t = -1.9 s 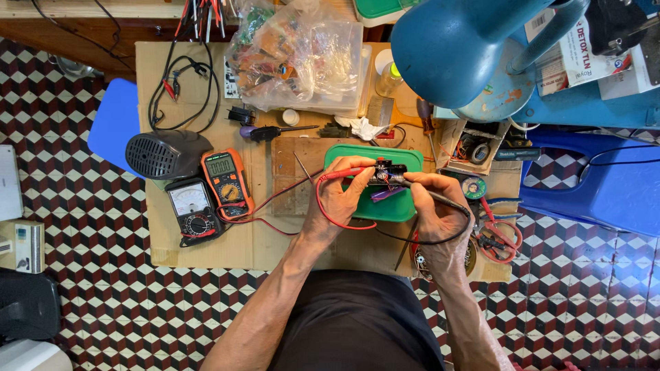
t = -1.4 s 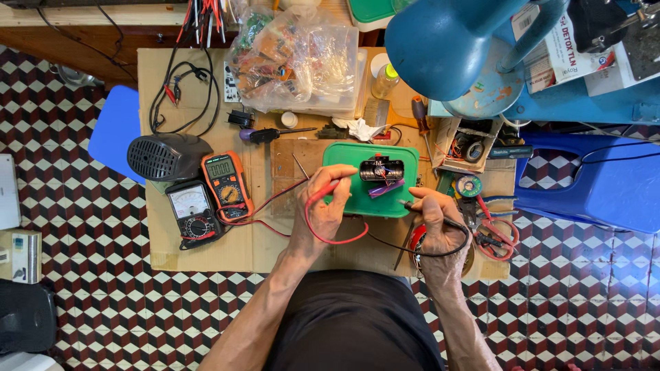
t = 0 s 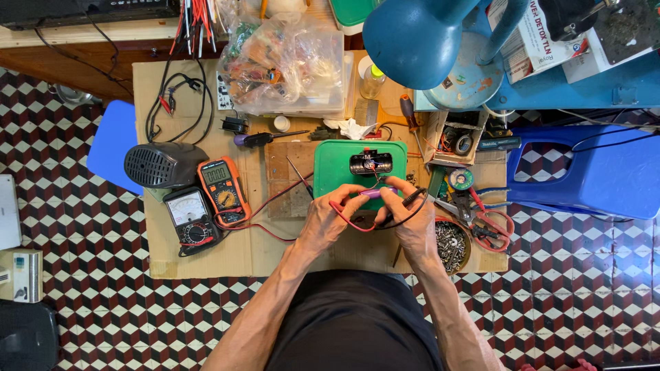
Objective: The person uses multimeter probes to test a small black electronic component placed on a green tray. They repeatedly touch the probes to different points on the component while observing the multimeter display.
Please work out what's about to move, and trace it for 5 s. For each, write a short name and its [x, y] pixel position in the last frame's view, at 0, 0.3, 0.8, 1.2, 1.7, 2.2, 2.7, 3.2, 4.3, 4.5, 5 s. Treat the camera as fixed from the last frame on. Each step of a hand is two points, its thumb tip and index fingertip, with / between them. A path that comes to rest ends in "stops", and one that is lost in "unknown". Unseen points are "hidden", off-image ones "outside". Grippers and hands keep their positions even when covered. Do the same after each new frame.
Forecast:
red multimeter probe: [339, 209] [337, 208] [336, 206] [340, 197] [339, 189] stops
black multimeter probe: [406, 202] [404, 201] [406, 199] [407, 201] [404, 203] [404, 201] [393, 210] [392, 212] stops
left hand: [363, 203]/[367, 192] [363, 203]/[369, 192] [359, 199]/[358, 186] [367, 189]/[368, 182] stops
right hand: [385, 191]/[385, 180] [383, 188]/[380, 186] [385, 187]/[381, 186] [382, 189]/[378, 188] [384, 187]/[376, 194] [386, 185]/[380, 191] stops

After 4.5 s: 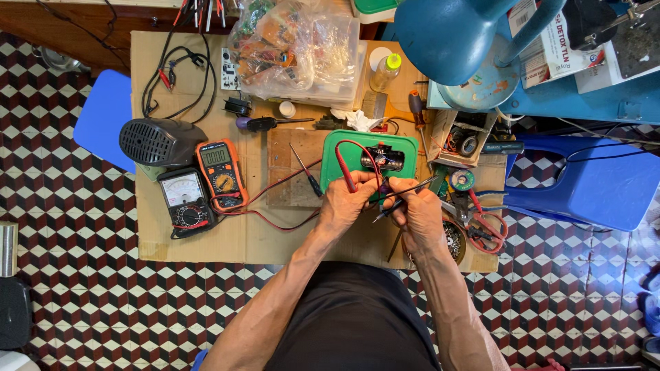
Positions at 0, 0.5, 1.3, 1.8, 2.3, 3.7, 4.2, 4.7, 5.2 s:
red multimeter probe: [349, 177] [348, 178] [348, 170] [347, 172] [349, 174] [336, 175] [349, 166] [353, 157] [352, 158]
black multimeter probe: [396, 207] [396, 207] [405, 198] [405, 195] [404, 196] [411, 196] stops
left hand: [377, 180]/[378, 181] [377, 182]/[377, 183] [378, 172]/[375, 177] [376, 176]/[376, 180] [376, 179]/[376, 181] [351, 171]/[354, 157] [373, 162]/[370, 152] [374, 155]/[370, 149] [374, 156]/[370, 150]

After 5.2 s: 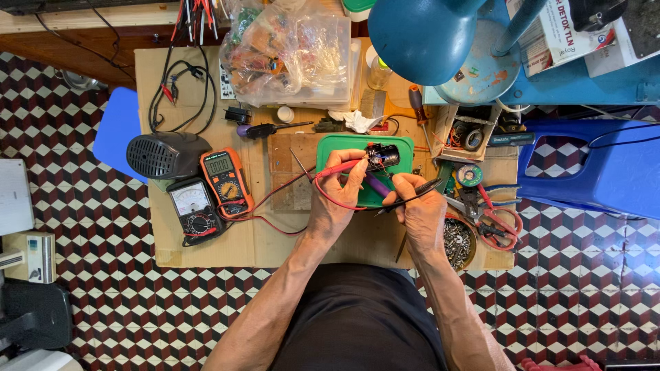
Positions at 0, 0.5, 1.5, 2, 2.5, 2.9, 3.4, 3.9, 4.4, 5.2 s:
black multimeter probe: [410, 196] [423, 199] [418, 168] [420, 171] [420, 175] [410, 187] [411, 186] stops
right hand: [399, 178]/[393, 179] [411, 182]/[402, 182] [409, 164]/[411, 154] [413, 166]/[414, 160] [412, 171]/[413, 165] [396, 183]/[396, 175] [398, 183]/[401, 174] [403, 182]/[406, 175] stops

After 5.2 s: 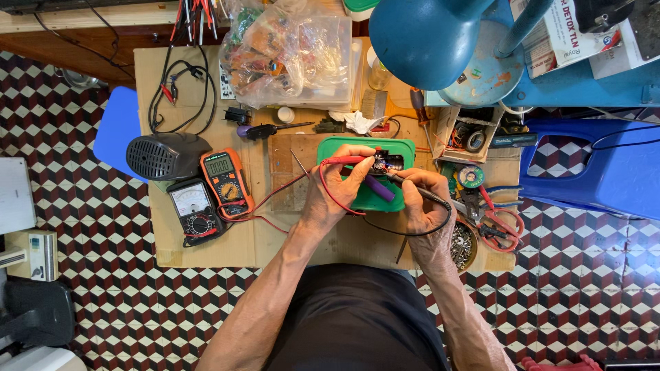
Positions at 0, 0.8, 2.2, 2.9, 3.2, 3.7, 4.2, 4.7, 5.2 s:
black multimeter probe: [418, 189] [429, 183] [418, 184] [413, 180] [413, 180] [414, 181] [415, 180] [414, 172] [416, 173]
right hand: [408, 184]/[410, 178] [420, 177]/[423, 170] [404, 178]/[413, 174] [401, 175]/[406, 169] [400, 175]/[406, 168] [401, 176]/[407, 168] [400, 175]/[405, 167] [398, 168]/[406, 160] [399, 168]/[405, 159]

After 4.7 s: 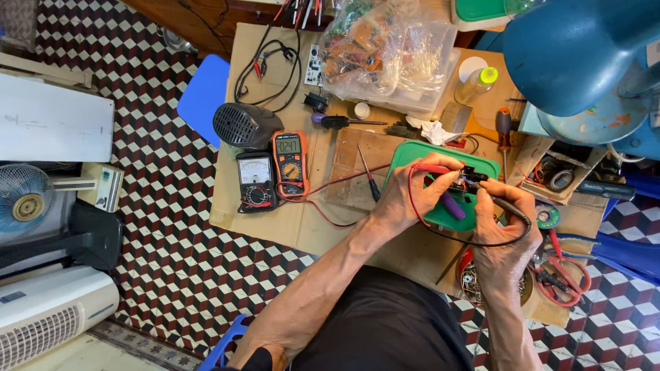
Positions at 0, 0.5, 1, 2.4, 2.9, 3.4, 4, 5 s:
red multimeter probe: [436, 169] [436, 169] [440, 171] [440, 169] [440, 169] [433, 237] [413, 298] [430, 304]
black multimeter probe: [500, 201] [502, 202] [505, 206] [500, 203] [502, 205] [502, 258] [408, 276] [373, 302]
left hand: [453, 176]/[456, 166] [456, 177]/[458, 166] [458, 178]/[460, 168] [458, 178]/[457, 162] [459, 177]/[458, 162] [435, 245]/[445, 227] [408, 294]/[405, 280] [384, 299]/[388, 271]
right hand: [483, 193]/[494, 186] [484, 193]/[494, 186] [487, 194]/[497, 188] [486, 197]/[495, 191] [486, 196]/[497, 191] [490, 261]/[510, 240] [426, 298]/[413, 270] [417, 359]/[394, 334]

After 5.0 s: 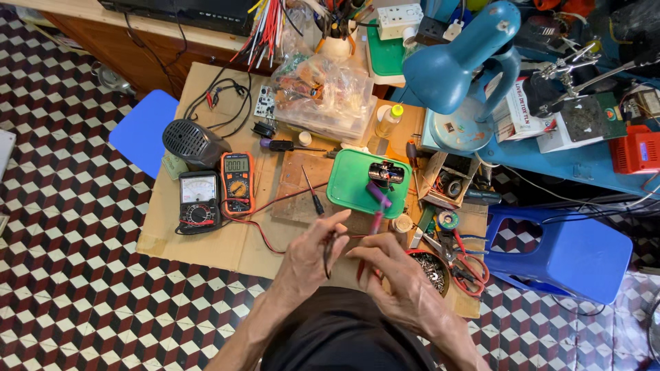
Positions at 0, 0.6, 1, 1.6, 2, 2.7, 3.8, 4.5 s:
red multimeter probe: [374, 225] [388, 267] [406, 224] [412, 165] [410, 164] [412, 169] [405, 168] [404, 167]
black multimeter probe: [331, 243] [361, 263] [376, 234] [338, 151] [351, 143] [350, 151] [344, 153] [343, 152]
left hand: [339, 241]/[340, 211] [373, 254]/[390, 229] [381, 231]/[390, 207] [350, 149]/[348, 139] [366, 138]/[367, 137] [364, 147]/[364, 143] [355, 147]/[357, 148] [356, 147]/[357, 148]
right hand: [371, 274]/[352, 255] [379, 273]/[372, 251] [409, 231]/[416, 222] [399, 163]/[407, 158] [400, 160]/[405, 156] [398, 163]/[404, 160] [393, 164]/[397, 160] [392, 163]/[398, 159]

